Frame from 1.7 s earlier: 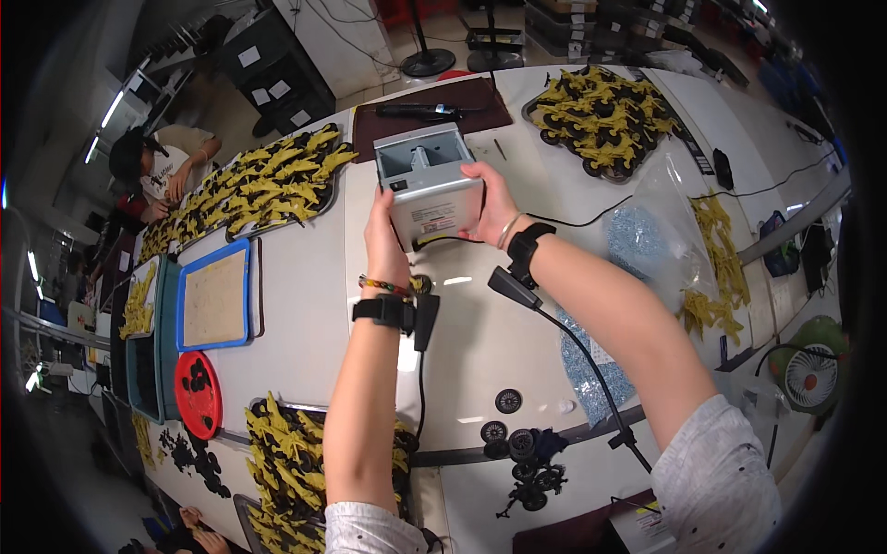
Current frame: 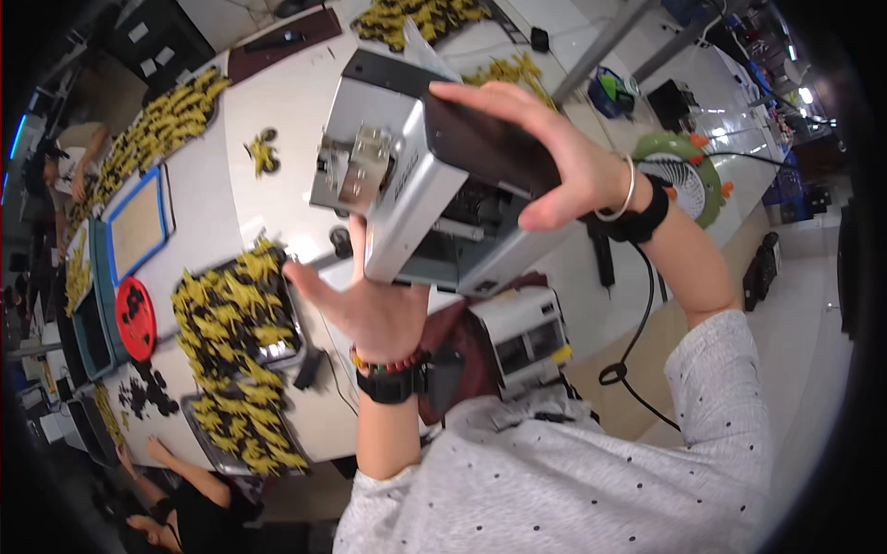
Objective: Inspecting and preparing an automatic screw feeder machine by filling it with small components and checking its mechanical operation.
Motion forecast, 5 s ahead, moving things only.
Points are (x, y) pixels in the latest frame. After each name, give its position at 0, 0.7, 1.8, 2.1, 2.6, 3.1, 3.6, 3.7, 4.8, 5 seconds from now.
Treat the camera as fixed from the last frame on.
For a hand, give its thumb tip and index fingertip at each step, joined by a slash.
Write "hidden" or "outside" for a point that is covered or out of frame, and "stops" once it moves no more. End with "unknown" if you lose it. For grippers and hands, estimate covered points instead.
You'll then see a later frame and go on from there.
silver screw feeder with black sides: (437, 177) (536, 279) (527, 309) (537, 314) (537, 319) (538, 331) (543, 341) (543, 335) (528, 358) (530, 366)
left hand: (276, 266)/(364, 193) (461, 292)/(463, 257) (464, 316)/(470, 269) (470, 318)/(486, 268) (474, 323)/(488, 256) (478, 341)/(489, 266) (483, 362)/(496, 282) (483, 357)/(498, 282) unknown
right hand: (520, 204)/(443, 84) (588, 334)/(570, 278) (574, 364)/(549, 328) (576, 368)/(561, 337) (574, 366)/(569, 355) (571, 371)/(571, 372) (560, 380)/(569, 388) (560, 379)/(567, 388) (589, 338)/(552, 303) (595, 298)/(540, 309)

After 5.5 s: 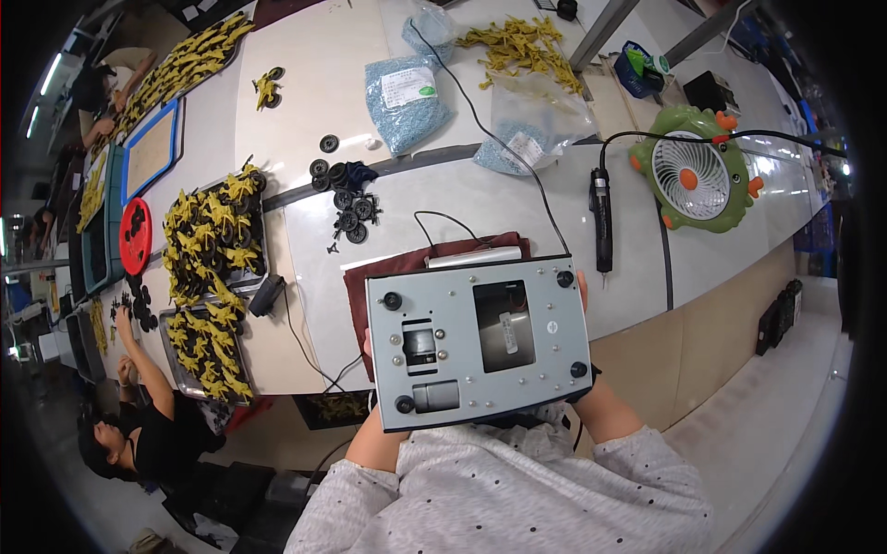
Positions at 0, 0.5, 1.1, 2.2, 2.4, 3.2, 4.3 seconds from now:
silver screw feeder with black sides: (478, 343) (517, 291) (548, 240) (552, 259) (552, 261) (593, 245) (614, 211)
right hand: (580, 276)/(511, 280) (615, 338)/(581, 285) (648, 268)/(583, 224) (646, 290)/(570, 224) (643, 294)/(573, 227) (646, 296)/(601, 227) (707, 280)/(671, 221)

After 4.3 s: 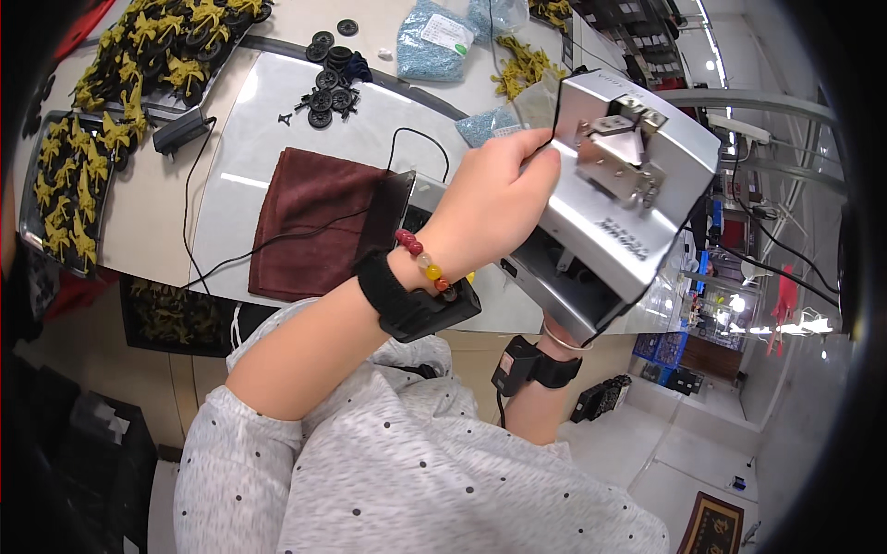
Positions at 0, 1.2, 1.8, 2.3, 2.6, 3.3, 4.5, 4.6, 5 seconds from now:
silver screw feeder with black sides: (617, 201) (540, 215) (497, 228) (489, 226) (486, 226) (530, 198) (489, 87) (486, 69) (461, 59)
left hand: (548, 153)/(558, 148) (466, 187)/(489, 201) (417, 159)/(454, 158) (409, 151)/(452, 153) (406, 144)/(451, 147) (454, 140)/(465, 195) (531, 159)/(522, 160) (528, 130)/(525, 138) (509, 101)/(515, 106)
right hand: (641, 286)/(622, 239) (601, 282)/(572, 235) (543, 311)/(566, 258) (523, 321)/(577, 261) (515, 330)/(603, 262) (615, 256)/(583, 219) (530, 36)/(512, 64) (510, 26)/(498, 52) (452, 28)/(457, 31)

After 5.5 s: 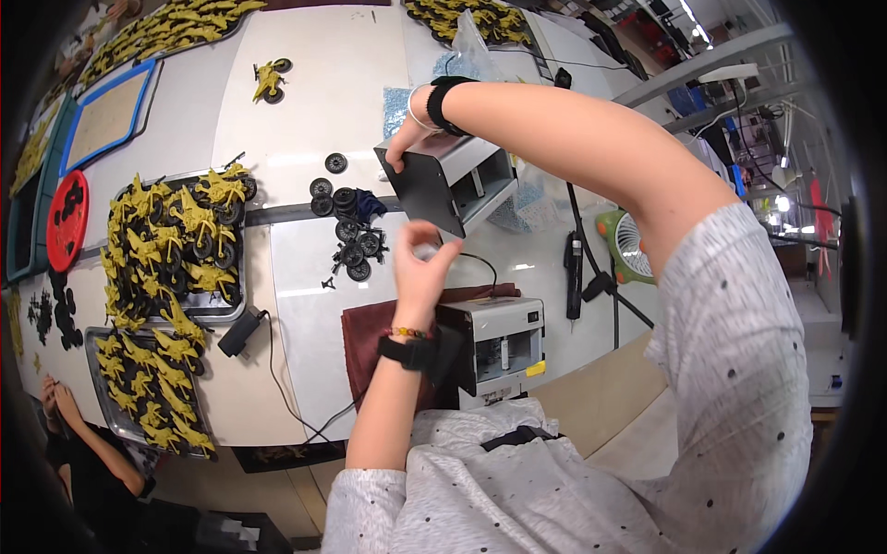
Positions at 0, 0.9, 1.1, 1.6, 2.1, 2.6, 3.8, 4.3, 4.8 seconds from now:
silver screw feeder with black sides: (446, 183) (450, 218) (450, 237) (462, 231) stops
maroon cloth: (371, 339) (371, 339) (371, 339) (371, 339) (376, 347) (374, 348) (399, 362) stops
left hand: (457, 243)/(439, 229) (419, 199)/(406, 180) (410, 223)/(397, 210) (385, 271)/(371, 245) (417, 409)/(413, 392) (419, 386)/(412, 380) (466, 423)/(475, 414) (470, 403)/(479, 395) (465, 405)/(473, 396)
right hand: (399, 172)/(435, 153) (466, 171)/(471, 166) (463, 187)/(467, 180) (544, 261)/(549, 231) (487, 409)/(482, 396) (451, 413)/(444, 400) (446, 407)/(447, 402) (542, 369)/(547, 365) (551, 376)/(551, 372)

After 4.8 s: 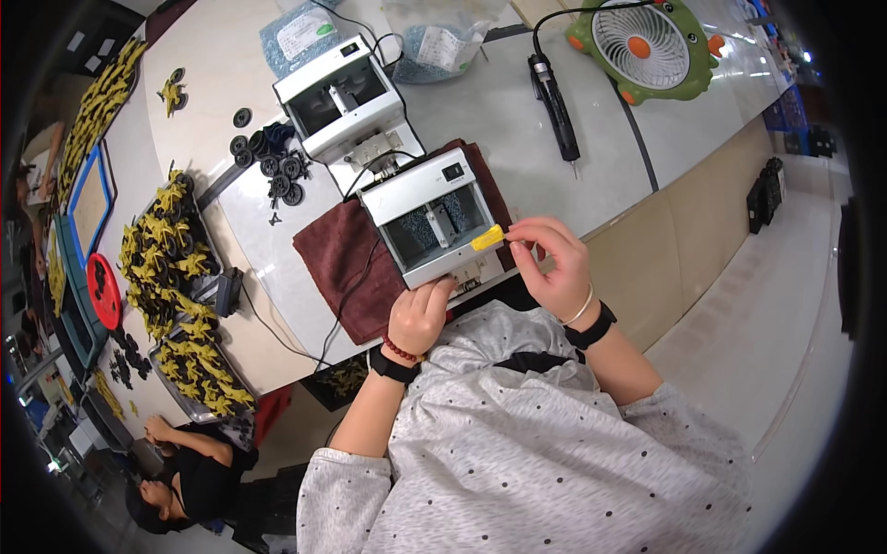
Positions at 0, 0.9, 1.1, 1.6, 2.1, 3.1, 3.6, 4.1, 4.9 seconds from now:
silver screw feeder with yellow tape: (434, 222) (434, 222) (434, 222) (436, 229) (447, 232) (437, 223) (437, 223) (443, 216) (470, 230)
black power adapter with cord: (229, 291) (229, 291) (229, 291) (229, 291) (229, 291) (229, 291) (234, 287) (247, 324) (207, 476)
left hand: (443, 295)/(447, 283) (370, 275)/(366, 261) (373, 279)/(365, 252) (381, 248)/(420, 228) (384, 245)/(428, 224) (371, 275)/(350, 250) (249, 293)/(224, 287) (232, 326)/(261, 282) (220, 479)/(212, 459)
right hand: (522, 242)/(518, 235) (500, 273)/(505, 236) (509, 226)/(491, 200) (501, 200)/(456, 210) (505, 201)/(464, 207) (496, 219)/(500, 164) (467, 183)/(465, 119) (467, 210)/(459, 165) (521, 216)/(496, 191)

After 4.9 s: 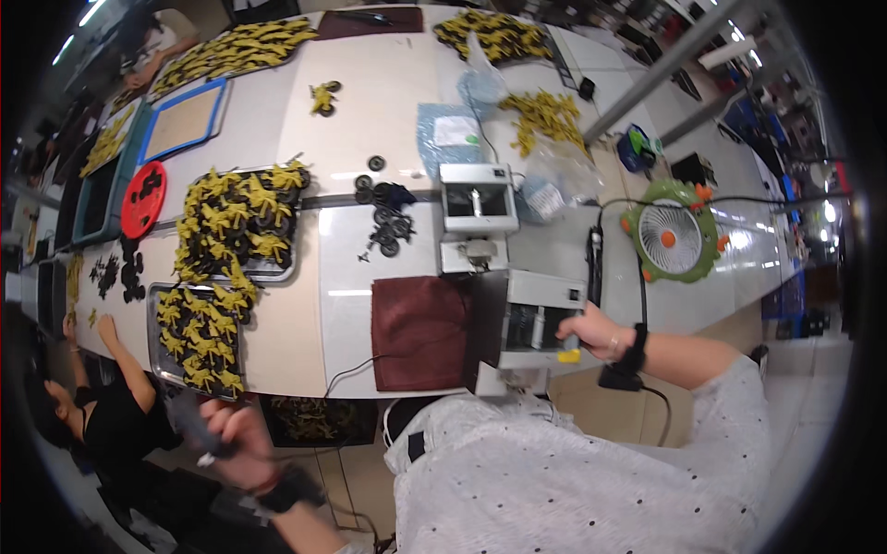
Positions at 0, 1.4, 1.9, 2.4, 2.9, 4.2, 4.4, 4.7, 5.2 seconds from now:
silver screw feeder with yellow tape: (527, 328) (342, 33) (359, 34) stops
black power adapter with cord: (197, 424) hidden outside (341, 20) hidden hidden hidden hidden hidden
maroon cloth: (420, 332) (420, 332) (420, 332) (420, 332) (467, 318) (453, 330) (462, 329) (534, 297) (534, 297)
black plug adapter: hidden hidden hidden hidden hidden hidden hidden (743, 69) (716, 71)
left hand: (196, 436)/(202, 413) (45, 110)/(83, 82) outside (324, 26)/(307, 23) (306, 261)/(304, 224) (422, 336)/(409, 300) (425, 338)/(408, 298) (538, 303)/(535, 289) (539, 307)/(540, 299)
right hand: (558, 332)/(546, 311) (349, 51)/(345, 64) (270, 92)/(257, 125) (544, 224)/(531, 219) (527, 329)/(540, 307) (481, 329)/(498, 292) (502, 319)/(525, 288) (695, 159)/(685, 147) (704, 76)/(721, 71)

